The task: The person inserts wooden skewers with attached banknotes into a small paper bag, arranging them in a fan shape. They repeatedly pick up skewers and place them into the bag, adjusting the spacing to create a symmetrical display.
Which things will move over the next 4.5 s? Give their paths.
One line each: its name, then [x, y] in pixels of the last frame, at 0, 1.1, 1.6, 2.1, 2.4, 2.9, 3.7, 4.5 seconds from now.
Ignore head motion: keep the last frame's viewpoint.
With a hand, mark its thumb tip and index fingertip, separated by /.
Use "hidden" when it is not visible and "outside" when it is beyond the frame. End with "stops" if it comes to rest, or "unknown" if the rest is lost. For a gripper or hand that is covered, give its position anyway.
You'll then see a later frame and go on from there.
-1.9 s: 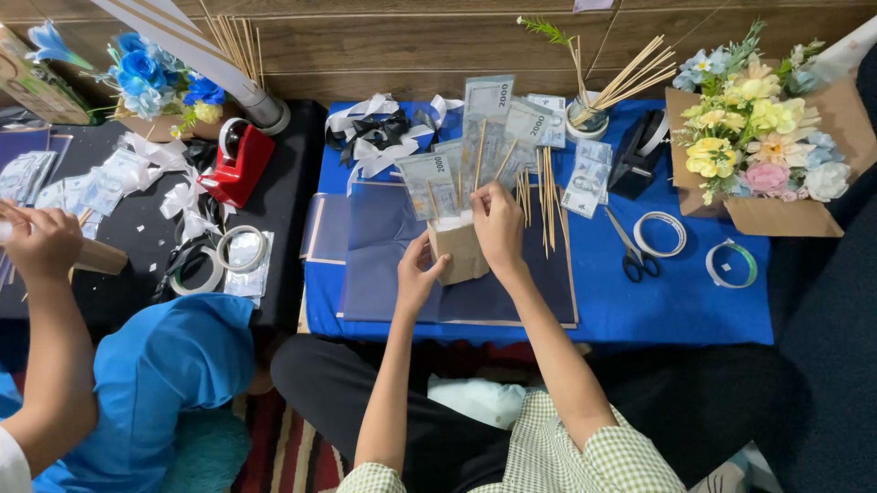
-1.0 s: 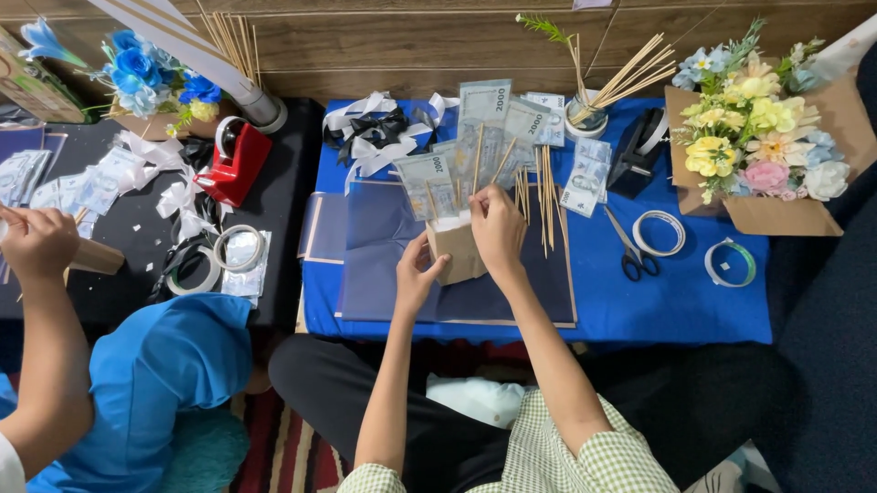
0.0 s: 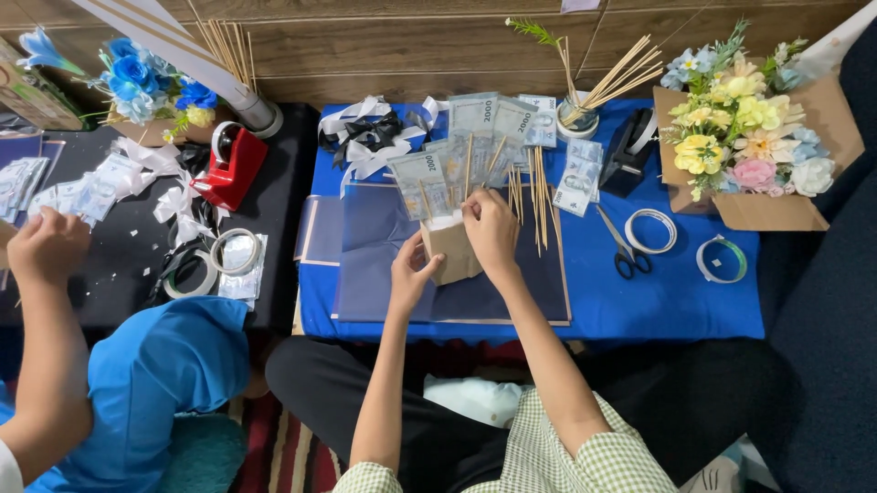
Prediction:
wooden skewer with 2000 banknote: [471, 138] [469, 140] [470, 139] [468, 139] [468, 138] [469, 138] [430, 127] [443, 125]
left hand: [446, 255]/[427, 226] [446, 256]/[426, 227] [446, 256]/[427, 226] [446, 255]/[427, 226] [447, 254]/[428, 226] [447, 253]/[428, 226] [424, 246]/[406, 223] [425, 245]/[407, 222]
right hand: [464, 207]/[470, 211] [461, 209]/[470, 209] [464, 208]/[470, 210] [464, 207]/[469, 209] [464, 207]/[469, 210] [465, 206]/[470, 207] [508, 195]/[515, 196] [527, 204]/[525, 200]

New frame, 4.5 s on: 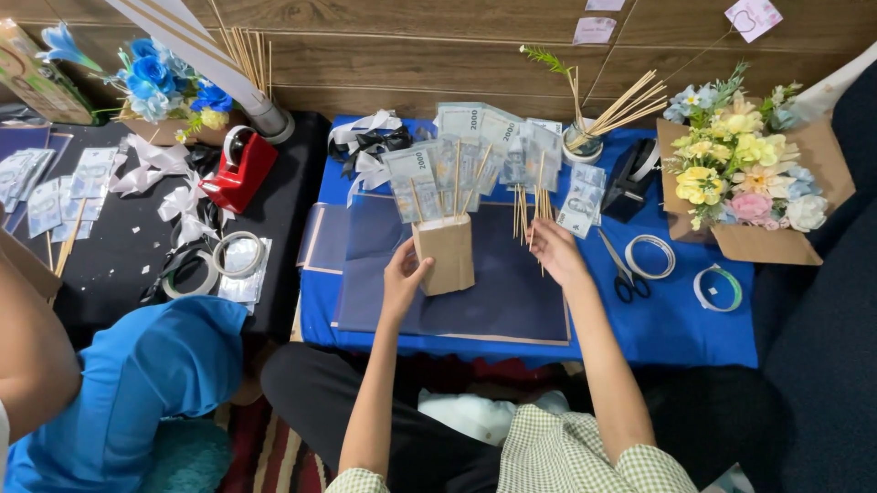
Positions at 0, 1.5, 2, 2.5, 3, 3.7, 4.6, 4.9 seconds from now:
wooden skewer with 2000 banknote: [459, 142] [482, 153] stops
wooden skewer with 2000 banknote: [543, 159] [445, 123] [445, 125] [441, 130] [441, 125] [440, 120] [444, 132] [437, 140]
left hand: [434, 257]/[417, 233] [445, 268]/[427, 240] stops
right hand: [534, 223]/[532, 219] [448, 214]/[448, 209] [449, 214]/[449, 210] [446, 217]/[447, 213] [446, 215]/[449, 213] [448, 213]/[449, 213] [449, 220]/[450, 220] [449, 224]/[450, 225]

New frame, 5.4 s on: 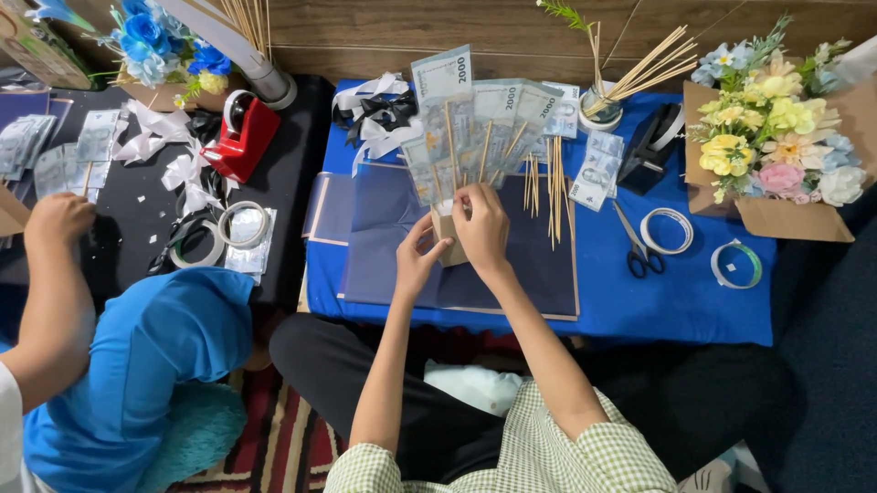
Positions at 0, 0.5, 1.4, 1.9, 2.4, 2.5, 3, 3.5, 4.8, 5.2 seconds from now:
wooden skewer with 2000 banknote: [493, 120] [494, 121] [495, 117] [498, 118] [497, 117] [495, 116] [495, 116] [493, 117] [495, 112] [469, 105]
wooden skewer with 2000 banknote: [447, 104] [446, 110] [448, 112] [453, 114] [449, 120] [448, 121] [447, 124] [448, 126] [451, 113] [426, 107]
left hand: [456, 239]/[436, 209] [456, 239]/[437, 209] [455, 236]/[439, 206] [456, 237]/[440, 206] [456, 236]/[439, 207] [456, 235]/[439, 206] [456, 236]/[438, 207] [456, 237]/[439, 207] [452, 229]/[442, 203] [433, 223]/[425, 200]
right hand: [459, 198]/[461, 200] [460, 201]/[462, 203] [461, 192]/[463, 198] [457, 188]/[462, 189] [458, 192]/[461, 201] [458, 192]/[461, 200] [459, 196]/[461, 202] [460, 198]/[461, 204] [578, 218]/[576, 215] [539, 193]/[543, 193]

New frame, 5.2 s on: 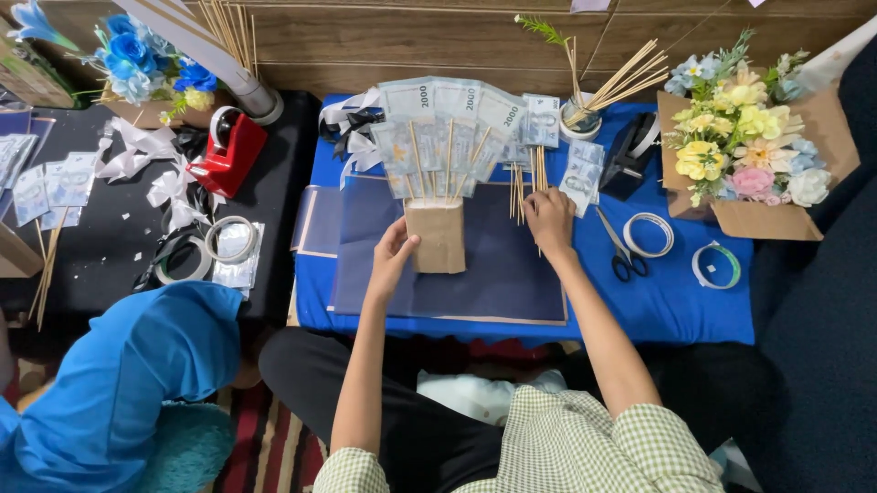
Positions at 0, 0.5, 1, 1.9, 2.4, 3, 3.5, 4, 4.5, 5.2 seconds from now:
small brown paper bag holder: [436, 236] [439, 236] [444, 237] [452, 247] stops
wooden skewer with 2000 banknote: [454, 119] [469, 127] [473, 125] [465, 132] [457, 131] stops
wooden skewer with 2000 banknote: [411, 122] [425, 128] [430, 126] hidden hidden hidden hidden hidden hidden hidden
wooden skewer with 2000 banknote: [541, 127] [540, 128] [574, 138] [413, 98] [396, 104] [402, 106] [405, 102] [405, 109] [408, 112] [404, 117]
left hand: [422, 235]/[413, 212] [425, 239]/[415, 214] [431, 237]/[420, 213] [449, 243]/[435, 217] stops
right hand: [525, 203]/[529, 203] [526, 194]/[527, 198] [549, 204]/[550, 202] [439, 192]/[444, 193] [430, 196]/[433, 197] [432, 199]/[436, 202] [432, 193]/[436, 197] [435, 197]/[439, 206] [437, 201]/[443, 207] [439, 206]/[444, 209]

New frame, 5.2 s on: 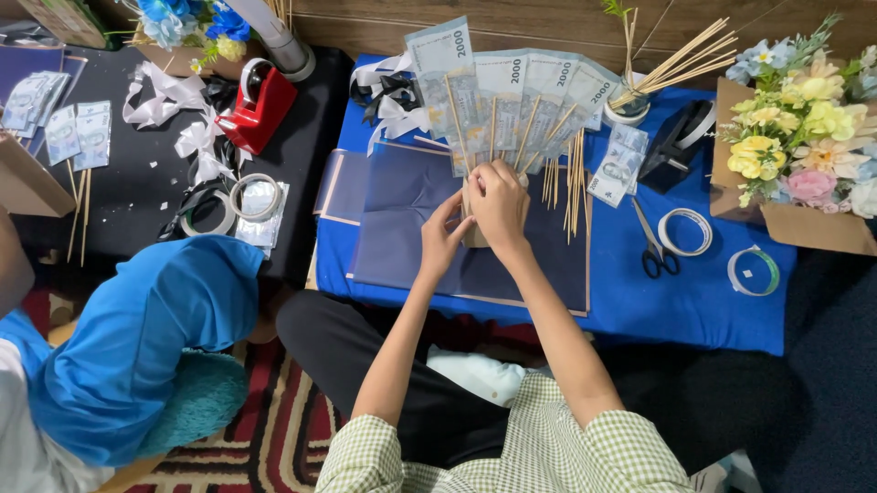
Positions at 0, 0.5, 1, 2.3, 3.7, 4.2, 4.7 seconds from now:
wooden skewer with 2000 banknote: [447, 78] [447, 78] [447, 85] [449, 101] stops

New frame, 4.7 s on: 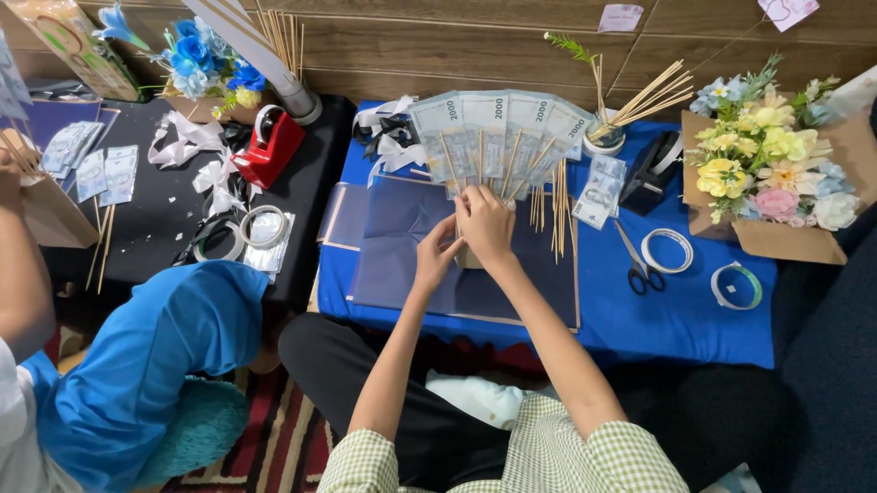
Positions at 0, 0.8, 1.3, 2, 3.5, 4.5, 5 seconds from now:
small brown paper bag holder: [470, 242] [469, 242] [482, 233] stops
wooden skewer with 2000 banknote: [482, 131] [483, 130] [472, 127] [489, 125] [476, 114] [485, 120] [482, 124]
wooden skewer with 2000 banknote: hidden hidden hidden hidden [566, 148] [603, 179] [628, 110]
right hand: [457, 200]/[466, 202] [460, 199]/[467, 203] [519, 215]/[530, 204] [502, 231]/[510, 215] [535, 199]/[542, 199] [565, 222]/[563, 222] [547, 178]/[548, 179]

